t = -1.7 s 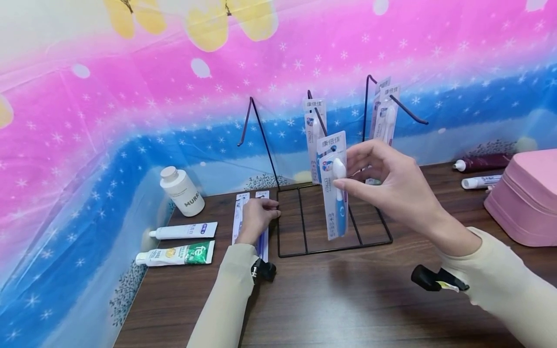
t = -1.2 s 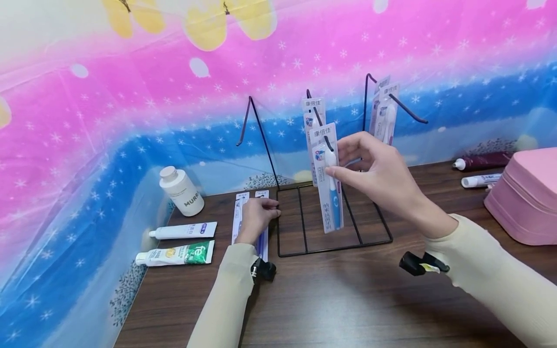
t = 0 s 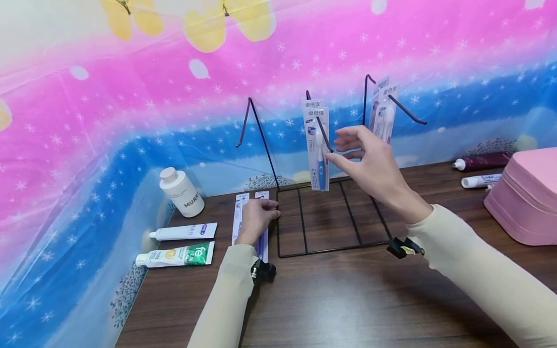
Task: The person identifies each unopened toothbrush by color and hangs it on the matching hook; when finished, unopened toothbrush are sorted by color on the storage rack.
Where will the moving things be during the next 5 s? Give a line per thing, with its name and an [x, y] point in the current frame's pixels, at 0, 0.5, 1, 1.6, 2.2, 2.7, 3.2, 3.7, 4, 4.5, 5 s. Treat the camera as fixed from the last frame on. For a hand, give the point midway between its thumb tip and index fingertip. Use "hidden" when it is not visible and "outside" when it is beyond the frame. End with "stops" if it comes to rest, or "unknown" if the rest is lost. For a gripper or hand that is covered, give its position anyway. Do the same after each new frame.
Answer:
left hand: [274, 207] [274, 207] [274, 206] [274, 207] [270, 200] [254, 198] [258, 202] [260, 202] [262, 202] [263, 200] [267, 194]
right hand: [325, 146] [358, 181] [373, 208] [372, 218] stops

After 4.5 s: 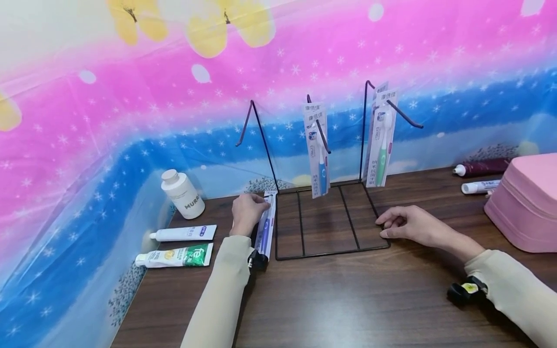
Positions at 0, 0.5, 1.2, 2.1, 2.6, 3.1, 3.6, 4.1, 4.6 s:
packaged purple toothbrush: [265, 226] [266, 225] [263, 218] [269, 187] [265, 173] [264, 173] [261, 176] [260, 174] [257, 172]
left hand: [263, 202] [267, 197] [259, 203] [265, 163] [259, 151] [257, 155] [250, 157] [246, 158] [242, 156]

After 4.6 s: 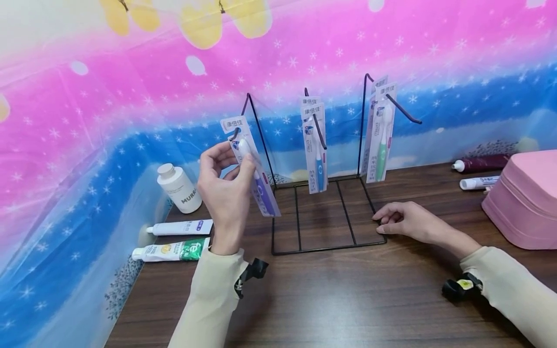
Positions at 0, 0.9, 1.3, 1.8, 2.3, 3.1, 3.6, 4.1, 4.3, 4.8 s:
packaged purple toothbrush: [253, 167] [253, 158] [254, 152] [254, 146] stops
packaged purple toothbrush: hidden [237, 223] [237, 223] [237, 223] [237, 223] [237, 223] [237, 223] [235, 224] [235, 223] [231, 209]
left hand: [237, 152] [238, 143] [239, 136] [240, 134] [235, 140] [227, 181] [233, 195] [235, 200] [235, 201] [230, 188]

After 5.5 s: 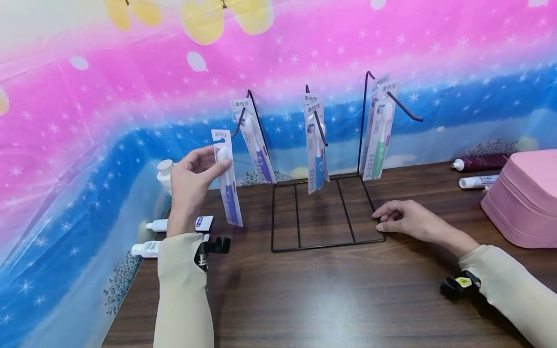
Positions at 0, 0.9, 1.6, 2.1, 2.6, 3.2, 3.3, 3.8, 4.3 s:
packaged purple toothbrush: [227, 179] [247, 171] [244, 165] [246, 162] [249, 157] [250, 151] stops
left hand: [223, 157] [243, 153] [238, 147] [234, 144] [238, 141] stops

